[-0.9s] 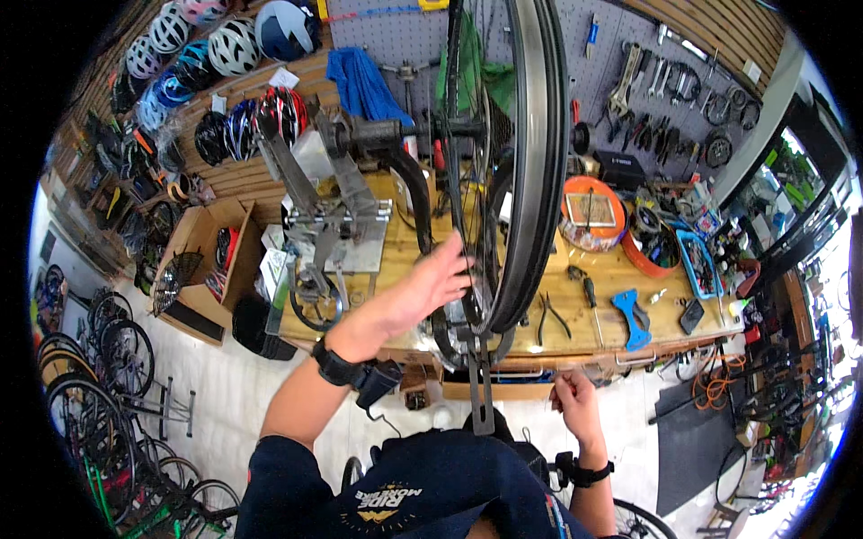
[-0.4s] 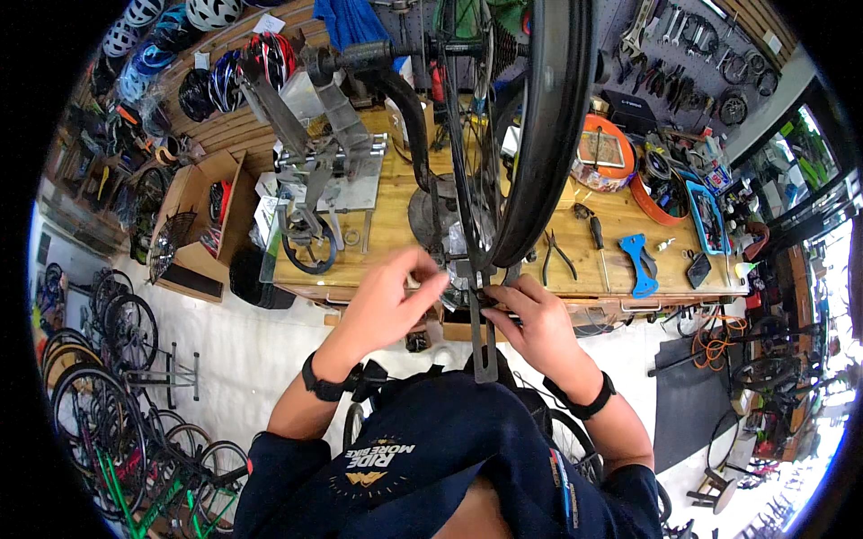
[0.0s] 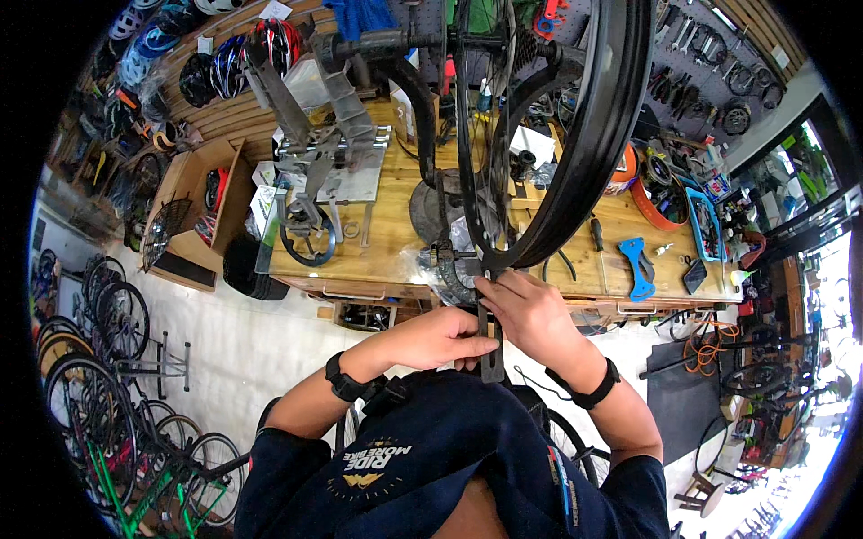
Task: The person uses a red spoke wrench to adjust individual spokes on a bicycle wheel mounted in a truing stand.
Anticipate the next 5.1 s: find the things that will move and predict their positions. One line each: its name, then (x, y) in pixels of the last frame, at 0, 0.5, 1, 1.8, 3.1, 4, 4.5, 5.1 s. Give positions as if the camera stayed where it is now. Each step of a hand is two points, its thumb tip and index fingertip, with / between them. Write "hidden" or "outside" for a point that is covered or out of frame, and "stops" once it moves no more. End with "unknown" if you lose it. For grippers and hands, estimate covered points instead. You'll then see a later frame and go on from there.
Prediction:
black bicycle wheel: (553, 108) (553, 108) (553, 108) (553, 108) (526, 91) (538, 71) (551, 109) (551, 109)
left hand: (497, 346)/(476, 359) (496, 346)/(472, 362) (496, 345)/(471, 361) (499, 364)/(476, 379) (443, 247)/(441, 256) stops
right hand: (490, 305)/(482, 284) (490, 307)/(490, 285) (492, 308)/(482, 287) (486, 307)/(491, 287) (546, 257)/(549, 245) (568, 237)/(568, 232) (535, 254)/(535, 245) (533, 237)/(534, 248)

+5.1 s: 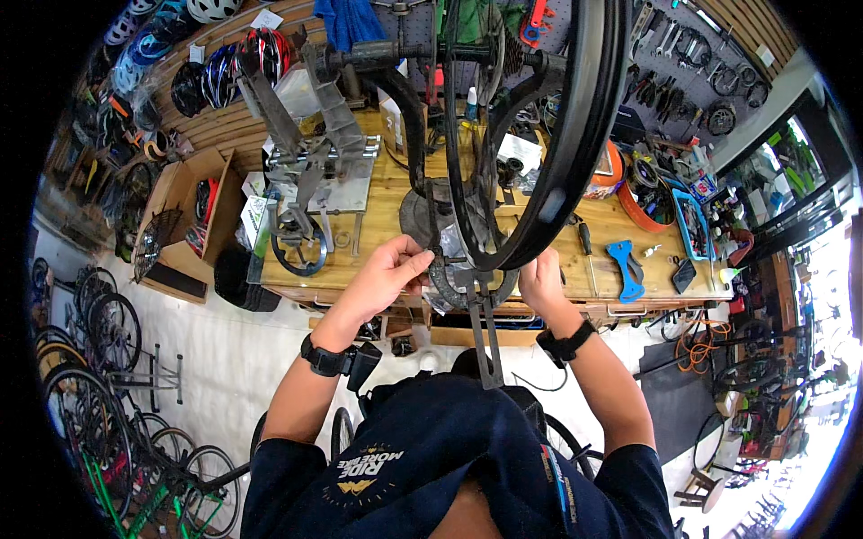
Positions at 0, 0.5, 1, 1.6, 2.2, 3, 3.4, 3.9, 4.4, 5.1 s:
black bicycle wheel: (539, 115) (539, 115) (539, 115) (468, 98) (436, 100) (401, 115) (377, 131) (372, 140) (427, 119) (364, 142)
left hand: (430, 253)/(427, 265) (427, 253)/(424, 261) (420, 256)/(411, 261) (526, 347)/(515, 276) (530, 332)/(515, 260) (534, 322)/(524, 239) (512, 319)/(514, 249) (510, 316)/(506, 252) (557, 370)/(547, 331) (327, 200)/(345, 195)
right hand: (522, 242)/(523, 253) (527, 246)/(528, 267) (519, 252)/(520, 264) (518, 259)/(517, 267) (510, 273)/(510, 253) (511, 256)/(514, 266) (509, 258)/(512, 267) (511, 270)/(510, 258) stops

